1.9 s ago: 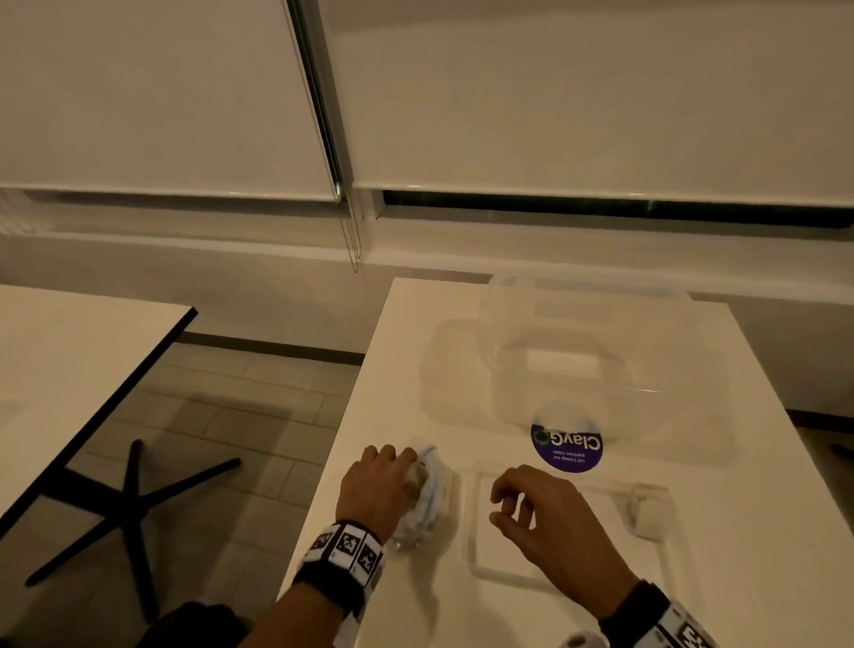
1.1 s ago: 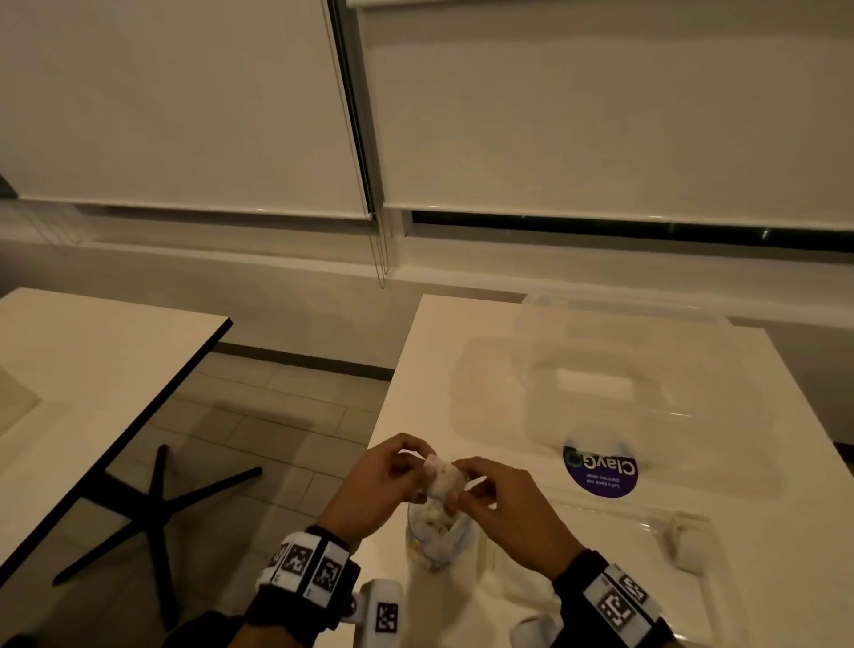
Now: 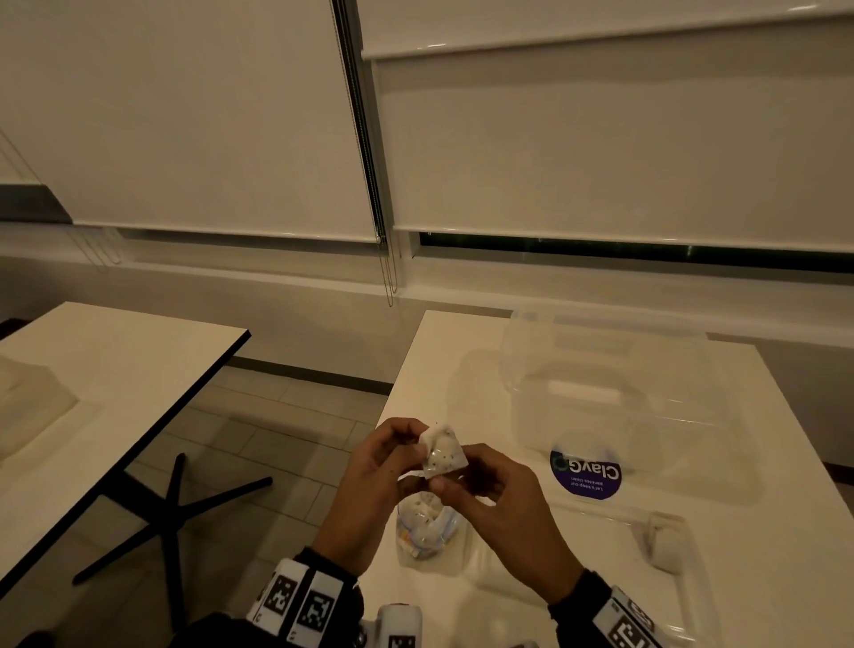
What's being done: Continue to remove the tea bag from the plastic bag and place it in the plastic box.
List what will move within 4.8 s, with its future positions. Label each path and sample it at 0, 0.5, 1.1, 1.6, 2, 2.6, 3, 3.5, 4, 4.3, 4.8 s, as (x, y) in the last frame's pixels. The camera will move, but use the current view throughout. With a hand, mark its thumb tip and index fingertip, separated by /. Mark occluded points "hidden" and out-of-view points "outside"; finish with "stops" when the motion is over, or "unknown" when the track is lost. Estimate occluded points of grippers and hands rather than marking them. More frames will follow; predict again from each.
white tea bag with orange tag: (443, 450) (457, 454) (447, 417) (428, 413) (434, 412) (412, 395) (421, 399) (449, 441) (453, 450) (460, 462) (467, 450)
left hand: (419, 448)/(431, 439) (449, 443)/(450, 435) (439, 409)/(440, 399) (420, 404)/(423, 392) (425, 400)/(429, 394) (405, 391)/(401, 377) (420, 402)/(402, 384) (457, 443)/(444, 401) (454, 446)/(449, 427) (464, 442)/(454, 431) (468, 443)/(452, 408)
right hand: (435, 481)/(438, 455) (454, 478)/(453, 475) (414, 476)/(430, 409) (431, 458)/(446, 415) (412, 435)/(418, 389) (426, 449)/(411, 443) (445, 448)/(455, 443) (465, 424)/(455, 416) (460, 415)/(460, 395) (463, 414)/(466, 401) (466, 408)/(471, 396)

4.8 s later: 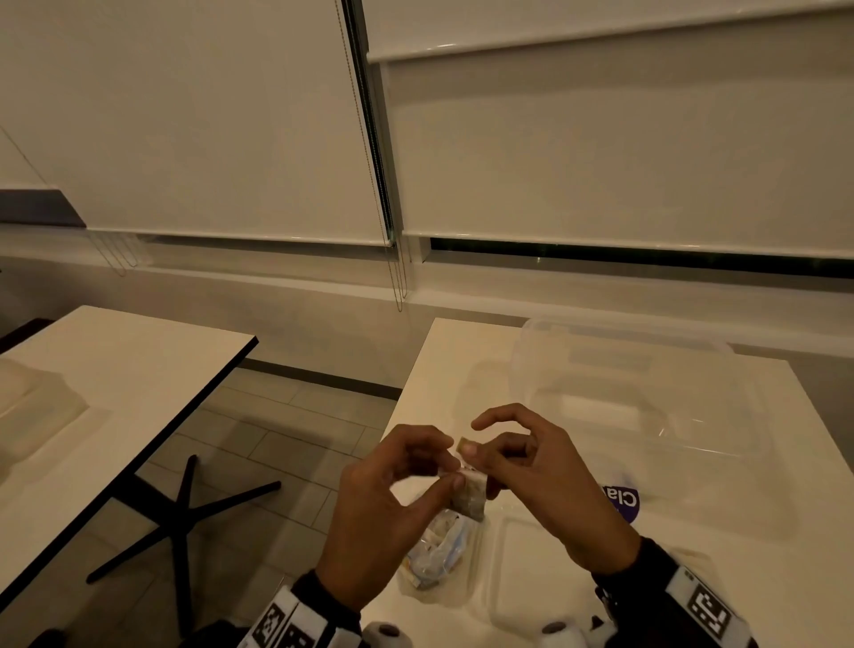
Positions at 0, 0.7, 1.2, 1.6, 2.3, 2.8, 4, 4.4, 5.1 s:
white tea bag with orange tag: (467, 492) (449, 461) (444, 462) (457, 471) (480, 472) (513, 480) (558, 492) (576, 495) (674, 511)
left hand: (468, 485)/(451, 445) (437, 453)/(432, 420) (442, 443)/(438, 423) (454, 444)/(463, 447) (475, 483)/(460, 455) (503, 475)/(492, 466) (561, 496)/(542, 474) (566, 495)/(551, 487) (678, 536)/(660, 516)
right hand: (467, 443)/(474, 429) (465, 449)/(459, 434) (477, 451)/(453, 443) (465, 470)/(465, 437) (504, 457)/(493, 451) (529, 460)/(523, 461) (579, 476)/(572, 478) (590, 480)/(585, 482) (686, 485)/(682, 489)

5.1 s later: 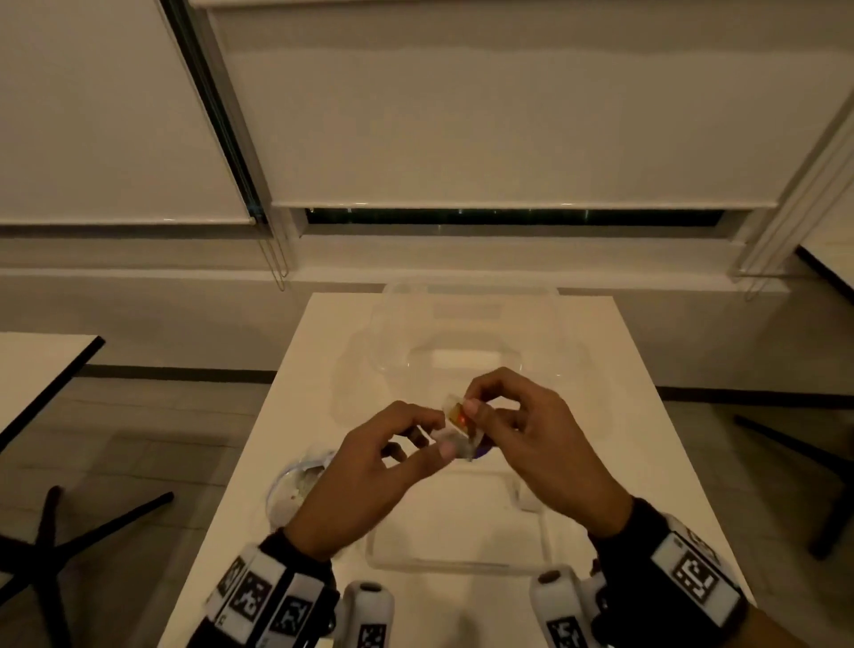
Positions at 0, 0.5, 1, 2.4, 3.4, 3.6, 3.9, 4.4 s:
white tea bag with orange tag: (459, 428) (542, 456) (537, 502) stops
left hand: (455, 446)/(450, 434) (529, 451)/(537, 454) (521, 508)/(525, 510) (488, 494)/(493, 494) (521, 517)/(529, 496) (521, 519)/(523, 499) (511, 526)/(514, 511) (498, 497)/(506, 493)
right hand: (470, 403)/(467, 408) (554, 440)/(554, 442) (545, 484)/(542, 485) (539, 495)/(535, 481) (542, 477)/(539, 480) (543, 475)/(541, 479) (542, 483)/(539, 484) (555, 485)/(542, 474)

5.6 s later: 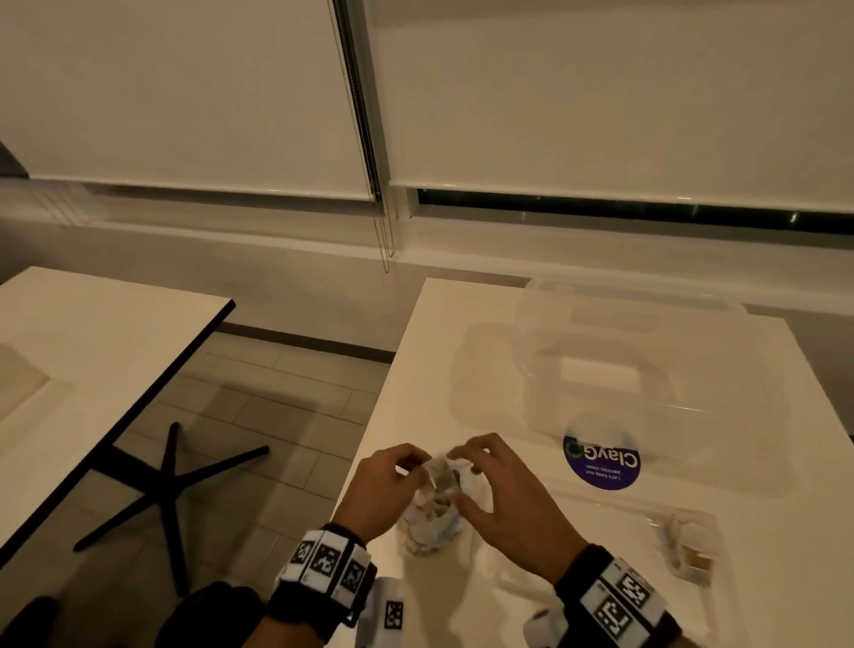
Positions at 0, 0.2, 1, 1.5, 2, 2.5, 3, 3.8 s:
white tea bag with orange tag: (439, 477) (436, 462) (468, 429) (481, 457) (505, 465) (508, 465) (507, 470) (513, 456)
left hand: (426, 467)/(435, 469) (424, 463)/(430, 445) (450, 429)/(451, 427) (471, 446)/(476, 438) (493, 454)/(504, 448) (490, 449)/(504, 445) (492, 444)/(503, 458) (516, 433)/(527, 428)
right hand: (452, 495)/(443, 463) (435, 471)/(428, 446) (485, 442)/(492, 433) (506, 461)/(507, 463) (539, 477)/(534, 477) (536, 486)/(539, 485) (535, 487)/(528, 475) (538, 471)/(527, 465)

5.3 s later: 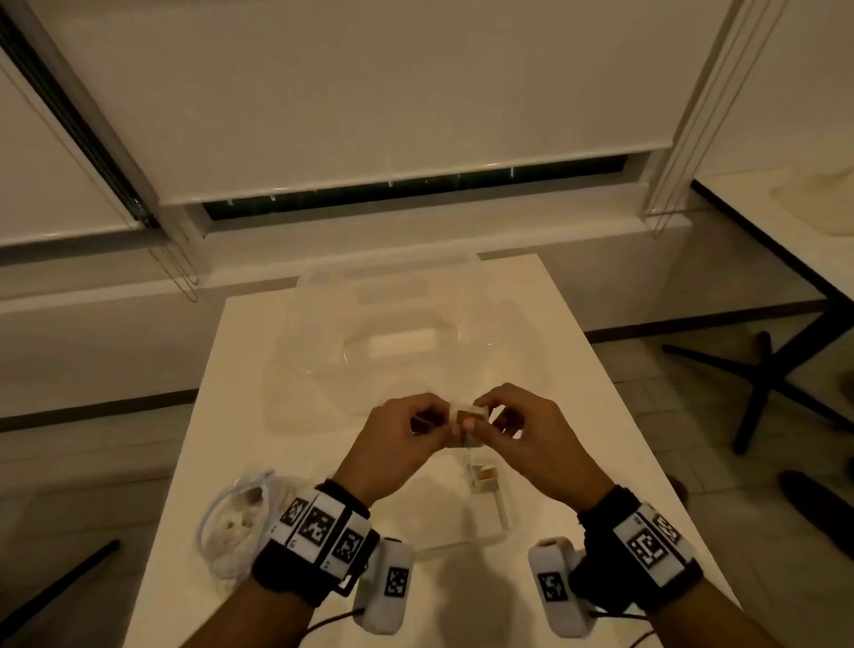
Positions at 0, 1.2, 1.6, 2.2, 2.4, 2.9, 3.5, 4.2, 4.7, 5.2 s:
white tea bag with orange tag: (467, 424) (486, 487) (487, 484) (488, 476) (486, 478) stops
white tea bag with orange tag: hidden hidden hidden hidden hidden hidden (220, 493) (190, 456) (197, 457) (182, 474)
left hand: (462, 425)/(461, 421) (474, 495)/(476, 498) (478, 496)/(474, 493) (459, 471)/(451, 469) (328, 464)/(331, 465) (248, 519)/(252, 513) (201, 494)/(201, 498) (198, 502)/(204, 509) (164, 458)/(154, 437) (153, 463)/(166, 469)
right hand: (466, 422)/(471, 414) (488, 472)/(490, 472) (488, 468)/(488, 465) (483, 464)/(483, 455) (386, 479)/(383, 467) (260, 525)/(237, 516) (210, 513)/(196, 460) (210, 453)/(200, 451) (209, 451)/(211, 443) (204, 473)/(185, 434)

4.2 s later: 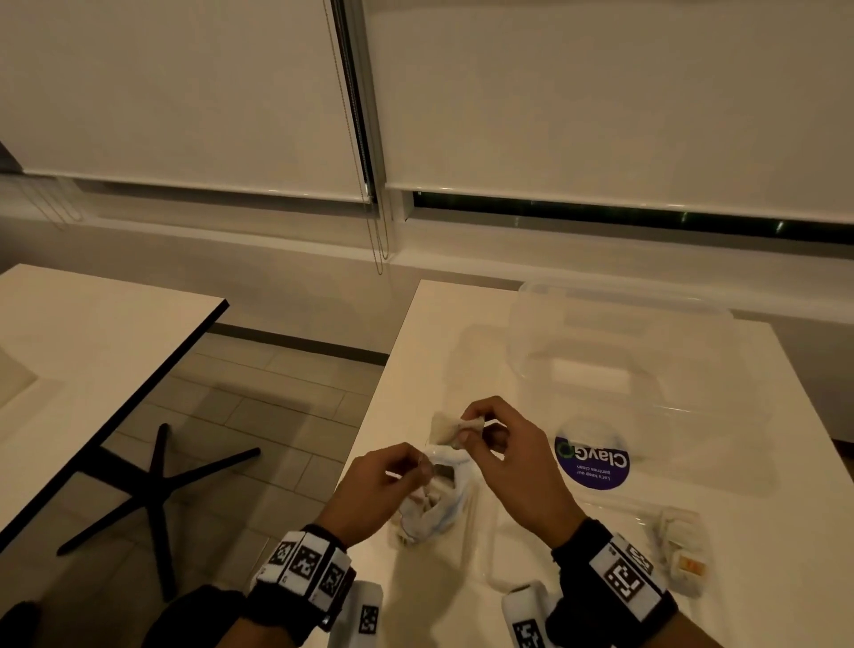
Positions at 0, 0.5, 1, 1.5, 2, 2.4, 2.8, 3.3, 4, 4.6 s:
white tea bag with orange tag: (451, 429) (462, 433) (456, 446) (441, 424) (461, 432) (444, 417) (471, 452) (461, 466) (469, 460) (479, 468)
left hand: (427, 469)/(430, 477) (443, 425)/(433, 402) (437, 427)/(445, 436) (421, 412)/(427, 420) (441, 420)/(445, 421) (427, 410)/(426, 416) (466, 446)/(469, 429) (476, 463)/(470, 439) (467, 454)/(448, 445) (473, 450)/(486, 446)
right hand: (465, 433)/(464, 428) (469, 431)/(471, 424) (475, 453)/(459, 409) (458, 453)/(446, 456) (464, 458)/(455, 463) (461, 476)/(452, 472) (475, 461)/(474, 455) (485, 455)/(481, 426) (486, 440)/(471, 442) (491, 440)/(493, 443)

